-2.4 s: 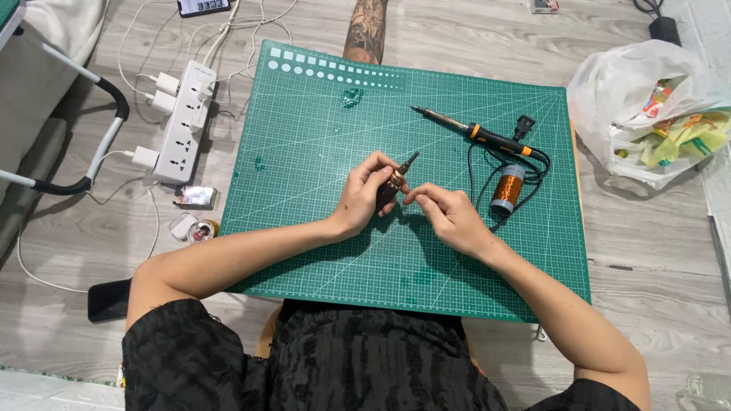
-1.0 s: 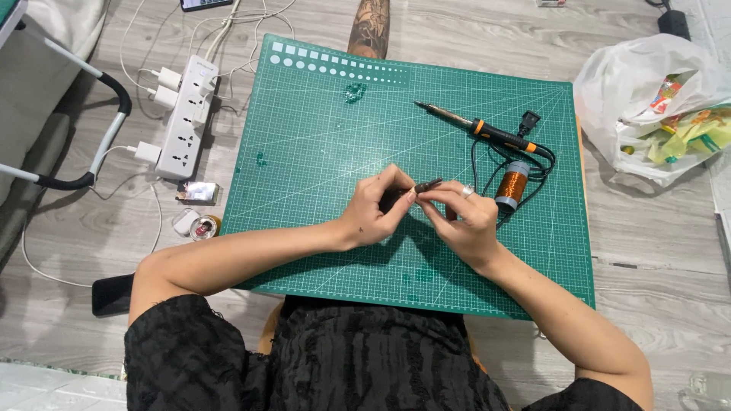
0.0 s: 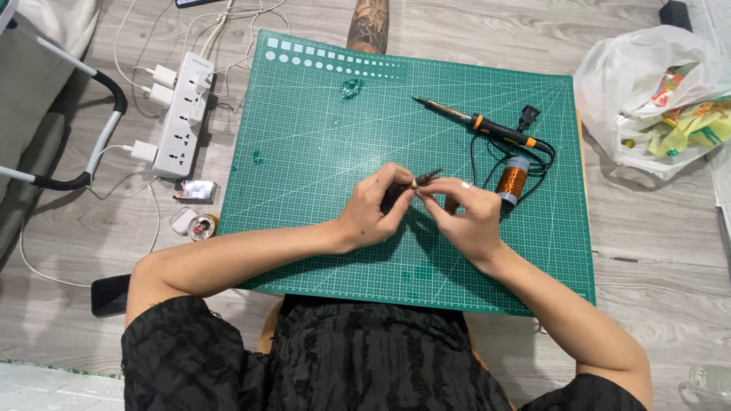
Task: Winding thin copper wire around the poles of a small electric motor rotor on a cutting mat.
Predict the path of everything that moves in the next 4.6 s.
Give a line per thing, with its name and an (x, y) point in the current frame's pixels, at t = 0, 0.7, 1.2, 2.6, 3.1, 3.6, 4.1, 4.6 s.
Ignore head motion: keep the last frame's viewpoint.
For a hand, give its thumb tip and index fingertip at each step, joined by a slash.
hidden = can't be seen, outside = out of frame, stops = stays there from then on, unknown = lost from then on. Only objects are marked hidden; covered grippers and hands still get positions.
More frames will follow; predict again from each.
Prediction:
left hand: (411, 187)/(411, 185) (417, 189)/(411, 181) (420, 188)/(416, 168) (417, 187)/(412, 176) (416, 183)/(415, 173) (401, 167)/(400, 168) (397, 165)/(407, 176) (397, 166)/(410, 177)

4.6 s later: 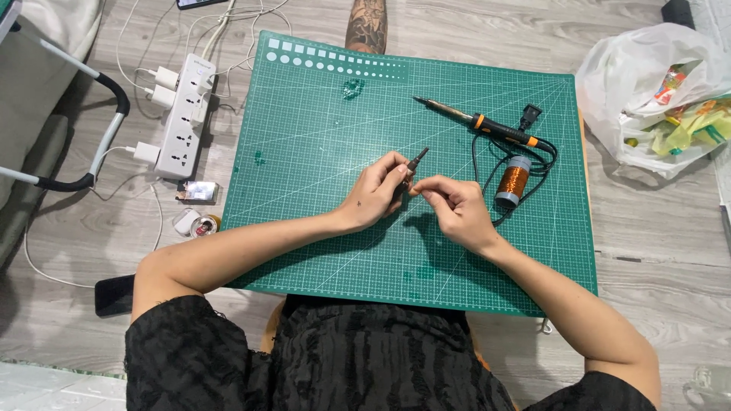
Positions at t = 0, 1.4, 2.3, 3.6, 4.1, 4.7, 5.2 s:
small motor rotor with copper windings: (399, 183) (397, 192) (401, 211) (395, 185) (398, 193) (398, 196) (403, 208)
left hand: (398, 165)/(411, 176) (400, 181)/(411, 187) (416, 204)/(421, 213) (397, 163)/(408, 174) (413, 186)/(418, 189) (410, 190)/(424, 190) (426, 214)/(430, 197)
right hand: (426, 190)/(411, 192) (424, 189)/(412, 191) (427, 181)/(419, 175) (427, 185)/(410, 182) (434, 186)/(422, 187) (432, 177)/(430, 177) (430, 181)/(431, 179)

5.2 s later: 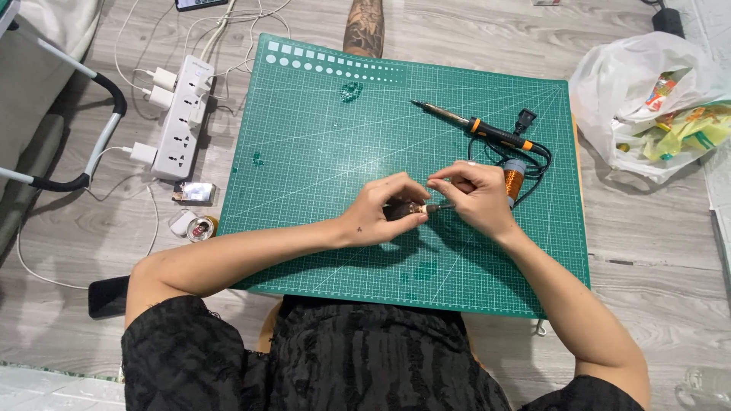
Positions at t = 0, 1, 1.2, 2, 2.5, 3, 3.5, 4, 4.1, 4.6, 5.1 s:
left hand: (425, 216)/(429, 199) (424, 222)/(417, 197) (423, 220)/(418, 191) stops

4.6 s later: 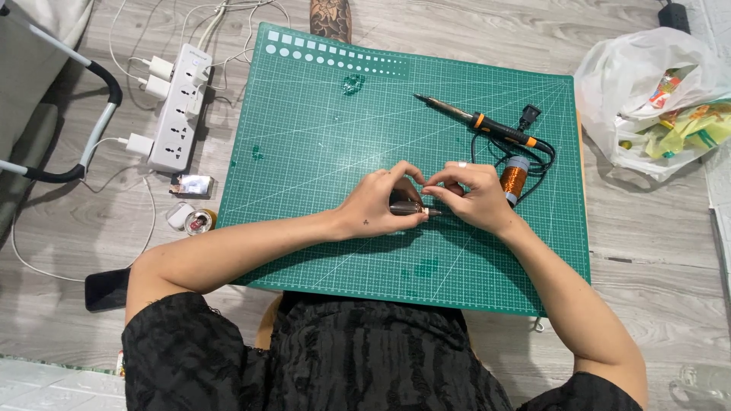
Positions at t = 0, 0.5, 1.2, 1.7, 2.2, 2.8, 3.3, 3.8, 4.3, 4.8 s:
small motor rotor with copper windings: (402, 208) (401, 208) (401, 208) (401, 207) (400, 207) (401, 208) (401, 208) (399, 199) (400, 196) (401, 193)
left hand: (421, 217)/(420, 184) (421, 217)/(420, 183) (421, 217)/(421, 183) (422, 216)/(421, 182) (422, 216)/(420, 183) (422, 216)/(420, 183) (422, 216)/(421, 182) (426, 205)/(421, 197) (421, 201)/(424, 194) (425, 196)/(425, 192)

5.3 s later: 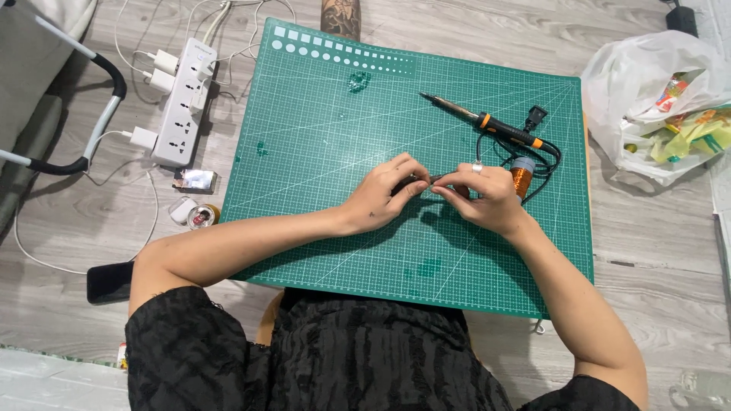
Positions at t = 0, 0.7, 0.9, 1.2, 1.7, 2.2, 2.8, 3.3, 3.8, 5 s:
left hand: (425, 182)/(429, 182) (425, 182)/(428, 183) (425, 182)/(427, 184) (425, 182)/(428, 184) (425, 182)/(427, 184) (425, 182)/(428, 184) (413, 163)/(419, 167) stops

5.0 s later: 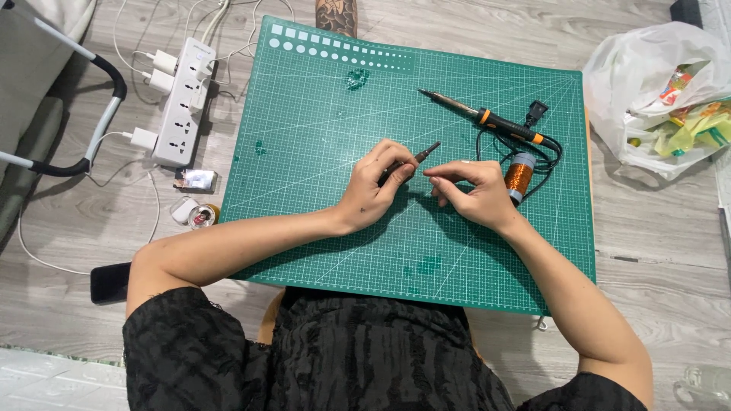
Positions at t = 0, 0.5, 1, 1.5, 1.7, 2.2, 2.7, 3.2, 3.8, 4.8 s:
small motor rotor with copper windings: (395, 172) (399, 182) (404, 194) (403, 185) (403, 185) (404, 187) (401, 188) (398, 190) stops
left hand: (411, 162)/(418, 166) (418, 175)/(426, 175) (424, 199)/(425, 182) (419, 192)/(421, 166) (416, 189)/(421, 163) (427, 202)/(422, 167) (421, 193)/(416, 170) (347, 401)/(327, 409) (338, 410)/(317, 408) (403, 39)/(371, 49)
right hand: (435, 178)/(424, 175) (437, 177)/(428, 172) (434, 183)/(425, 176) (433, 182)/(426, 164) (431, 184)/(425, 172) (431, 183)/(426, 172) (427, 185)/(424, 177) (425, 188)/(424, 180) stops

